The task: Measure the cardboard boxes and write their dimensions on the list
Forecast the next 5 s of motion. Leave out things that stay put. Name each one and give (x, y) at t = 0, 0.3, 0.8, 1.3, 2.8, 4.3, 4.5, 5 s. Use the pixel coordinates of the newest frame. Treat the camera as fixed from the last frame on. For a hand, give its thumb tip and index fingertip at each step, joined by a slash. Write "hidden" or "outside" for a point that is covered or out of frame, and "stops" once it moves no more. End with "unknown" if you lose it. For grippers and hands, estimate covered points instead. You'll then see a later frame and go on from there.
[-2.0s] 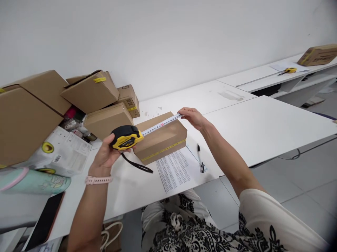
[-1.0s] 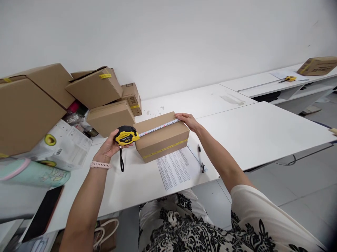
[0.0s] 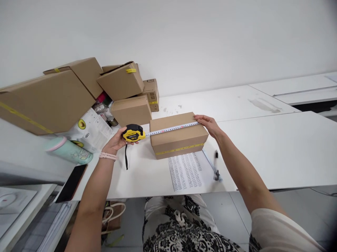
yellow and black tape measure: (134, 134) (134, 133) (137, 154) (197, 172) (154, 173) (203, 183) (208, 191) (212, 193)
left hand: (128, 127)/(136, 128) (128, 126)/(137, 128) (131, 155)/(144, 144) (207, 180)/(197, 155) (164, 182)/(151, 155) (218, 195)/(200, 166) (225, 209)/(204, 171) (235, 216)/(208, 174)
right hand: (197, 120)/(196, 120) (197, 120)/(196, 120) (197, 112)/(201, 116) (173, 111)/(181, 114) (212, 112)/(206, 119) (173, 112)/(174, 115) (172, 116)/(174, 118) (172, 117)/(175, 119)

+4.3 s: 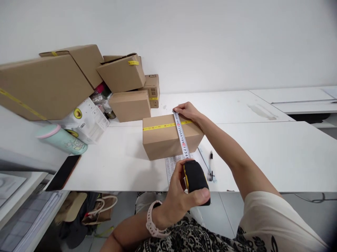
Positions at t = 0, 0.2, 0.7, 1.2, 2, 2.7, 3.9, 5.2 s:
yellow and black tape measure: (196, 182) (200, 189) (203, 191) (204, 191) (196, 189) (158, 124) (154, 123) (154, 123)
black and clear pen: (211, 165) (211, 165) (211, 165) (211, 165) (211, 165) (211, 165) (221, 171) (219, 171)
left hand: (209, 194)/(194, 165) (215, 208)/(198, 170) (224, 215)/(201, 173) (223, 215)/(202, 173) (213, 218)/(198, 170) (161, 135)/(165, 117) (195, 191)/(200, 180) (195, 187)/(198, 179)
right hand: (172, 110)/(174, 113) (171, 114)/(173, 116) (171, 115)/(174, 117) (171, 114)/(174, 117) (177, 103)/(179, 107) (209, 150)/(214, 153) (199, 166)/(201, 170) (198, 170)/(204, 174)

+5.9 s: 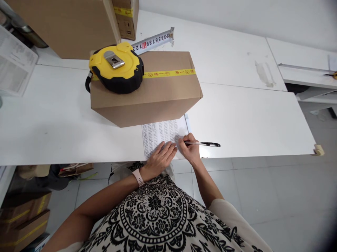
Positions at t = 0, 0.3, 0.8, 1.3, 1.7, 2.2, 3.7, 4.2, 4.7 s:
yellow and black tape measure: (117, 67) (117, 67) (117, 67) (117, 67) (117, 67) (117, 67) (117, 67) (119, 65) (85, 72)
cardboard box with yellow tape: (146, 88) (146, 88) (146, 88) (146, 88) (146, 88) (146, 88) (146, 88) (146, 88) (148, 97)
black and clear pen: (202, 143) (203, 144) (202, 144) (203, 144) (204, 143) (204, 143) (193, 147) (193, 158) (193, 158)
left hand: (172, 156)/(176, 148) (172, 155)/(176, 148) (172, 156)/(176, 148) (172, 156)/(176, 148) (172, 156)/(176, 148) (172, 156)/(176, 148) (155, 145)/(154, 134) (136, 87)/(104, 45) (75, 77)/(54, 61)
right hand: (179, 139)/(185, 144) (180, 138)/(185, 143) (180, 138)/(185, 143) (180, 138)/(186, 143) (180, 138)/(186, 143) (181, 138)/(187, 143) (192, 130)/(190, 122) (193, 132)/(192, 120) (170, 105)/(176, 84)

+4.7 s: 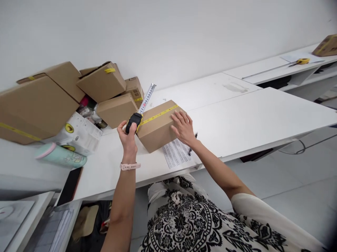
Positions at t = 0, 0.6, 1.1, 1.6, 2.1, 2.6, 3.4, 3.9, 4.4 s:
yellow and black tape measure: (134, 123) (127, 135) (144, 129) (144, 129) (145, 127) (131, 136) (107, 151) stops
cardboard box with yellow tape: (159, 125) (162, 141) stops
left hand: (134, 123)/(125, 123) (125, 132)/(122, 130) (146, 121)/(142, 124) (144, 122)/(142, 124) (146, 119)/(146, 122) unknown
right hand: (171, 125)/(171, 115) (190, 157)/(187, 150) (195, 121)/(190, 121) (194, 137)/(191, 138) (195, 138)/(195, 140) (180, 119)/(174, 118) (174, 124)/(172, 121) (176, 122)/(172, 121) (180, 123)/(174, 118)

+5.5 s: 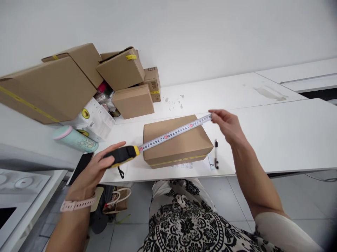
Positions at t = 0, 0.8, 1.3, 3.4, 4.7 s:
yellow and black tape measure: (121, 155) (214, 233) (227, 233) (153, 210) (165, 212)
left hand: (116, 156)/(125, 145) (214, 242)/(213, 206) (226, 240)/(213, 192) (153, 231)/(148, 175) (151, 206)/(167, 175)
right hand: (210, 114)/(208, 113) (176, 118)/(177, 119) (178, 119)/(178, 121) (225, 112)/(215, 112) (200, 122)/(200, 112)

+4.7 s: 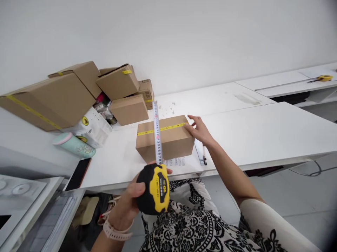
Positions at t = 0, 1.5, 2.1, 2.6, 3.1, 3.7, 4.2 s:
yellow and black tape measure: (153, 189) (190, 210) (130, 159) (138, 155) (136, 129) (142, 126) (142, 126)
cardboard box with yellow tape: (165, 139) (164, 140) (165, 136) (160, 127) (162, 126) stops
black and clear pen: (204, 154) (204, 154) (204, 154) (204, 154) (204, 154) (210, 148) (201, 145)
left hand: (142, 183)/(156, 165) (188, 211)/(193, 182) (124, 156)/(127, 148) (137, 154)/(138, 147) (143, 134)/(137, 124) (164, 140)/(162, 131) (195, 174)/(192, 158)
right hand: (185, 123)/(186, 116) (165, 113)/(170, 117) (186, 122)/(181, 127) (178, 131)/(181, 119) (204, 140)/(206, 138) (209, 144)/(204, 143) (197, 148)/(194, 150)

